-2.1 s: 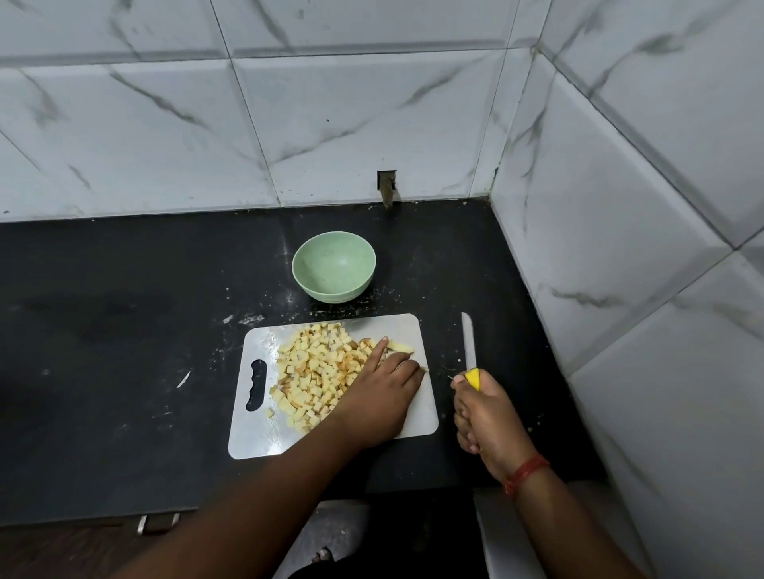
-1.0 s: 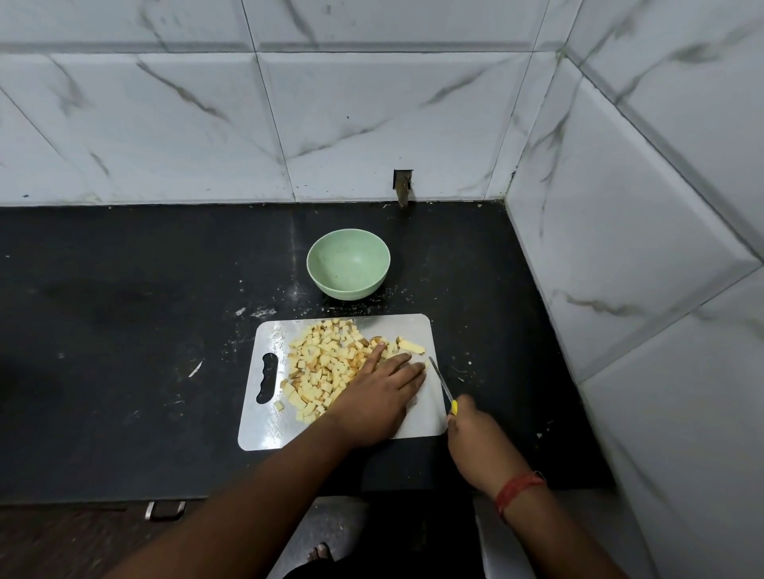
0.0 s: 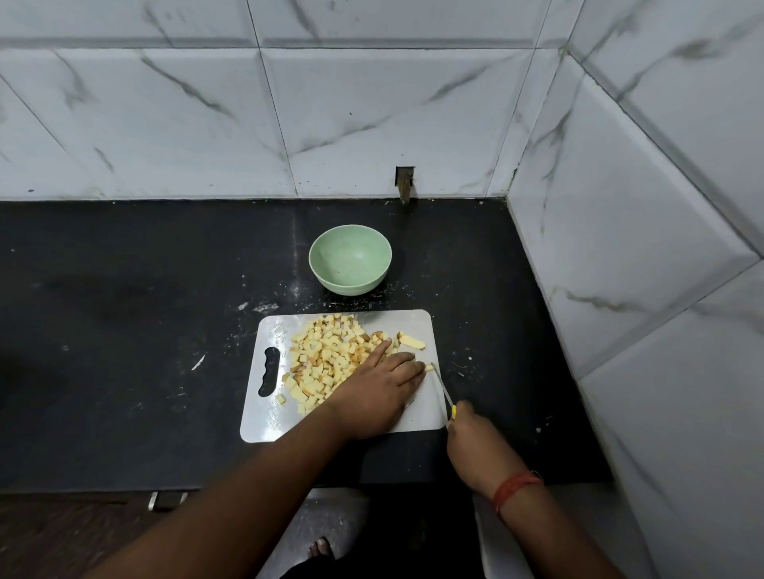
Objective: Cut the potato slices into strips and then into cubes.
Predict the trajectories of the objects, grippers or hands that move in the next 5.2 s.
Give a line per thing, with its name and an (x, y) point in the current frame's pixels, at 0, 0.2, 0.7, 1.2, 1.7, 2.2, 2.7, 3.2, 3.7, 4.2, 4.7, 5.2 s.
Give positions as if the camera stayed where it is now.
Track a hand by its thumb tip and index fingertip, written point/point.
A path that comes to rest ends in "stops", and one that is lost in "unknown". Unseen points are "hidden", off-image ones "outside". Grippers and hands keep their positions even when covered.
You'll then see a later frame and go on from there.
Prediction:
yellow-handled knife: (452, 406) (452, 404) (459, 416) (445, 404) (449, 412) (444, 408) (449, 421) (477, 414) (478, 405) (479, 410) (471, 410) (463, 416)
left hand: (407, 394)/(423, 365) (405, 396)/(422, 367) (410, 398)/(421, 373) (412, 398)/(420, 372) (412, 401)/(417, 373) (412, 398)/(417, 372) (410, 399)/(414, 373) (431, 399)/(439, 368) (420, 386)/(415, 351) (438, 372)/(423, 337) (427, 396)/(422, 368) (420, 390)/(411, 354)
right hand: (457, 424)/(456, 422) (458, 423)/(456, 421) (458, 429)/(462, 433) (457, 432)/(451, 422) (448, 426)/(451, 431) (447, 424)/(447, 425) (449, 440)/(451, 442) (466, 429)/(461, 436) (468, 421)/(460, 429) (468, 425)/(462, 434) (458, 425)/(457, 436) (449, 430)/(448, 441)

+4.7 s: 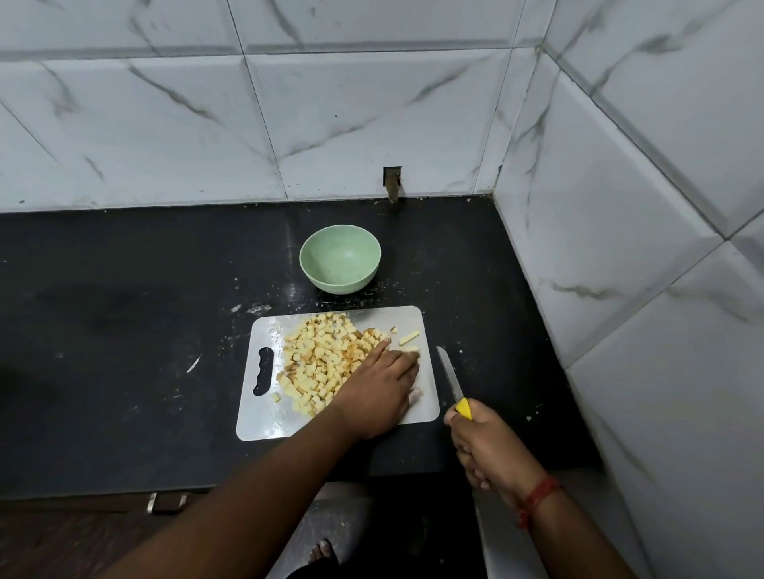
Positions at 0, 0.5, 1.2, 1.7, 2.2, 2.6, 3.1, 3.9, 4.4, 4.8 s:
yellow-handled knife: (461, 400) (453, 406) (462, 438) (467, 433) (465, 397) (445, 391) (443, 404) (436, 392) (428, 388) (444, 410)
left hand: (419, 390)/(414, 362) (412, 383)/(402, 349) (417, 389)/(401, 363) (410, 390)/(402, 362) (414, 385)/(397, 359) (411, 381)/(402, 350) (416, 379)/(401, 352) (411, 381)/(402, 346) (411, 380)/(399, 352) (409, 376)/(397, 351)
right hand: (449, 415)/(448, 426) (440, 420)/(439, 431) (448, 452)/(448, 466) (453, 447)/(453, 459) (451, 410)/(451, 423) (440, 401)/(446, 409) (446, 425)/(445, 424) (435, 404)/(438, 409) (432, 407)/(431, 406) (436, 426)/(437, 431)

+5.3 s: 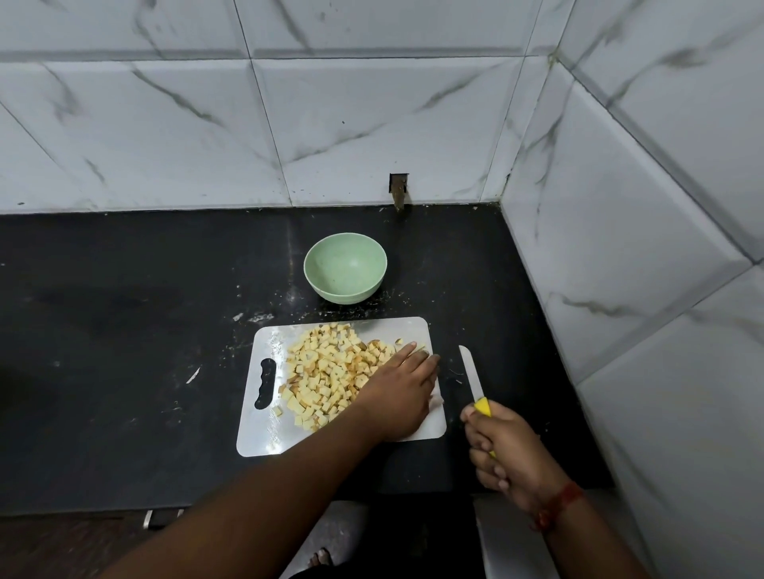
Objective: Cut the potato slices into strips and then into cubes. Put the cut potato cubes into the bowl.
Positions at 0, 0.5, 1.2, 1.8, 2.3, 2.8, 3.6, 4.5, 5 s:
yellow-handled knife: (480, 400) (469, 400) (442, 387) (436, 388) (436, 393) (431, 391) (486, 366) (484, 375) (484, 375)
pile of potato cubes: (327, 370) (327, 370) (327, 370) (327, 370) (327, 370) (327, 370) (327, 370) (327, 370) (364, 368)
left hand: (436, 394)/(433, 362) (425, 379)/(411, 345) (413, 383)/(407, 358) (415, 380)/(411, 354) (411, 381)/(408, 353) (411, 379)/(408, 351) (416, 379)/(410, 358) (402, 396)/(394, 352) (353, 383)/(339, 340)
right hand: (466, 410)/(461, 420) (455, 412)/(452, 423) (446, 405)/(444, 403) (440, 407)/(439, 405) (434, 404)/(439, 408) (434, 410)/(433, 409) (488, 384)/(495, 386) (432, 396)/(441, 361) (386, 382)/(402, 335)

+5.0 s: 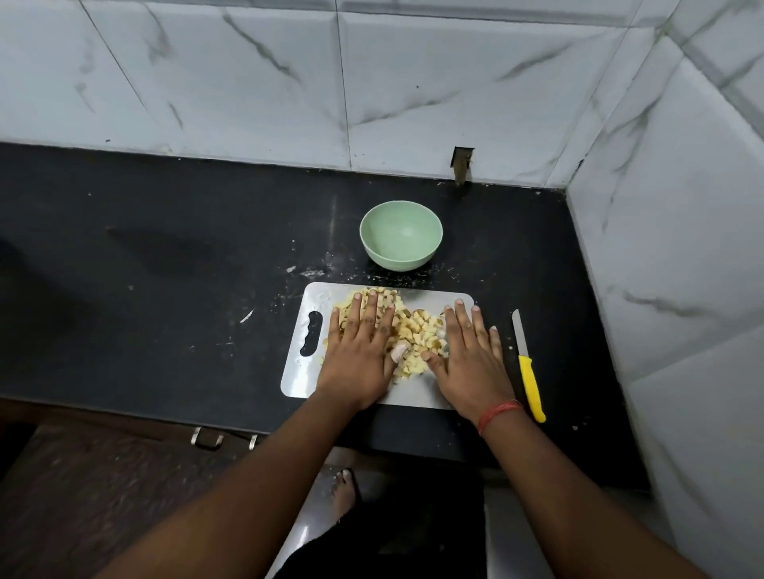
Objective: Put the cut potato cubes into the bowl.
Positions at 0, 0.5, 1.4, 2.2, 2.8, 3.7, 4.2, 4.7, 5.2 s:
pile of potato cubes: (406, 334) (401, 344) (385, 354) (385, 342) (381, 325) (381, 325) (379, 355) (379, 361) (379, 363)
left hand: (396, 345)/(386, 303) (393, 340)/(386, 298) (379, 321)/(377, 312) (376, 294)/(368, 314) (385, 186)/(398, 208) (354, 242)/(369, 258) (365, 313)/(357, 292) (379, 324)/(363, 300) (371, 309)/(359, 319)
right hand: (429, 350)/(450, 307) (406, 337)/(424, 296) (397, 327)/(406, 323) (396, 300)/(405, 314) (409, 195)/(401, 208) (399, 257)/(387, 259) (377, 309)/(364, 291) (375, 332)/(369, 305) (373, 319)/(377, 313)

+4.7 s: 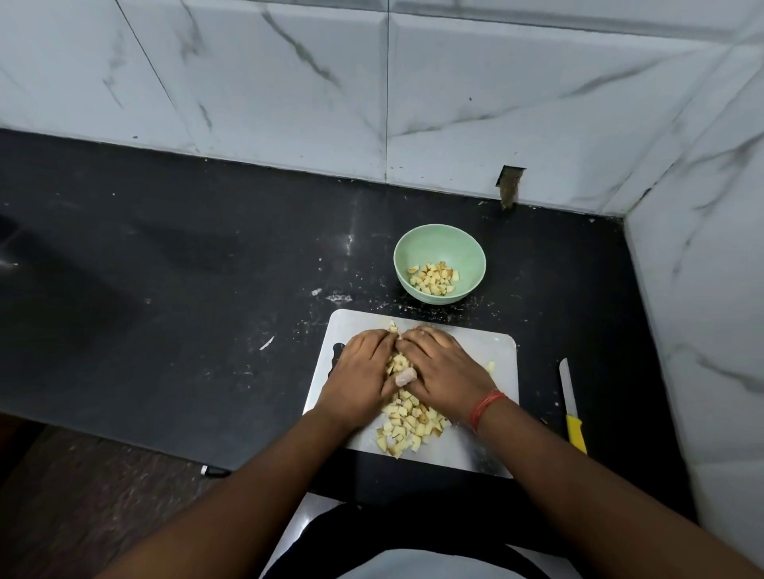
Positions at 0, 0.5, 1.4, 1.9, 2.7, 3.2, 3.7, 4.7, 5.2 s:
pile of potato cubes: (407, 406) (406, 407) (415, 396) (413, 392) (413, 392) (414, 398) (409, 397) (411, 365) (424, 371)
left hand: (411, 367)/(392, 333) (403, 349)/(387, 356) (411, 297)/(398, 330) (432, 215)/(430, 238) (397, 236)/(414, 244) (412, 380)/(399, 336) (408, 449)/(413, 357) (421, 381)/(403, 359) (422, 348)/(405, 351)
right hand: (404, 373)/(399, 340) (404, 360)/(408, 351) (426, 321)/(433, 336) (444, 245)/(434, 247) (467, 287)/(449, 281) (441, 377)/(444, 339) (408, 434)/(418, 357) (426, 361)/(431, 362) (440, 327)/(442, 342)

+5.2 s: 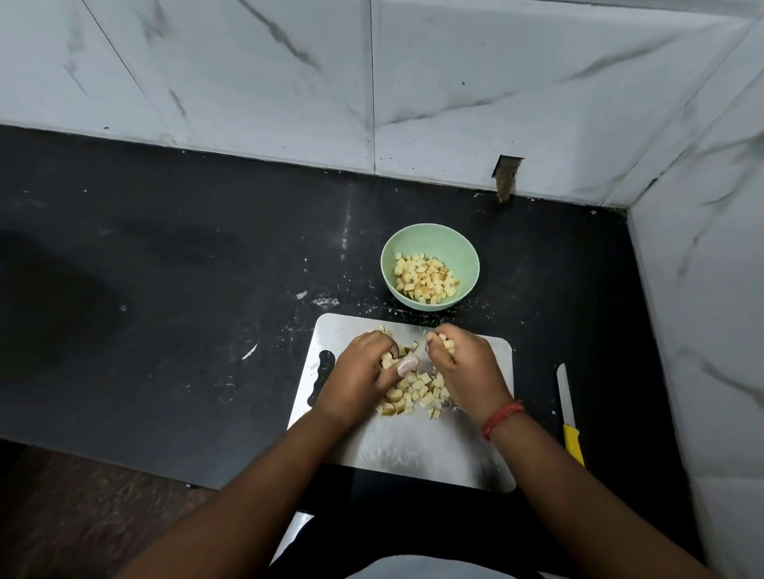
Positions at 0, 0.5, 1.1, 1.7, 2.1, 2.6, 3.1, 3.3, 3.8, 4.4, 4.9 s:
pile of potato cubes: (414, 380) (436, 272) (423, 277) (423, 277) (410, 378) (403, 370) (400, 375) (403, 370) (443, 266) (424, 279) (424, 279)
left hand: (411, 358)/(394, 360) (435, 216)/(434, 245) (391, 229)/(410, 236) (403, 377)/(391, 332) (412, 384)/(396, 342) (397, 375)/(385, 367) (388, 348)/(372, 369) (395, 331)/(377, 363) (420, 222)/(431, 266) (417, 220)/(435, 236) (285, 265)/(311, 274)
right hand: (430, 335)/(433, 351) (441, 217)/(433, 233) (438, 244)/(433, 249) (441, 362)/(446, 339) (421, 391)/(418, 351) (409, 385)/(413, 362) (415, 358)/(418, 360) (426, 339)/(425, 352) (458, 229)/(452, 239) (445, 259)/(428, 256) (342, 303)/(330, 295)

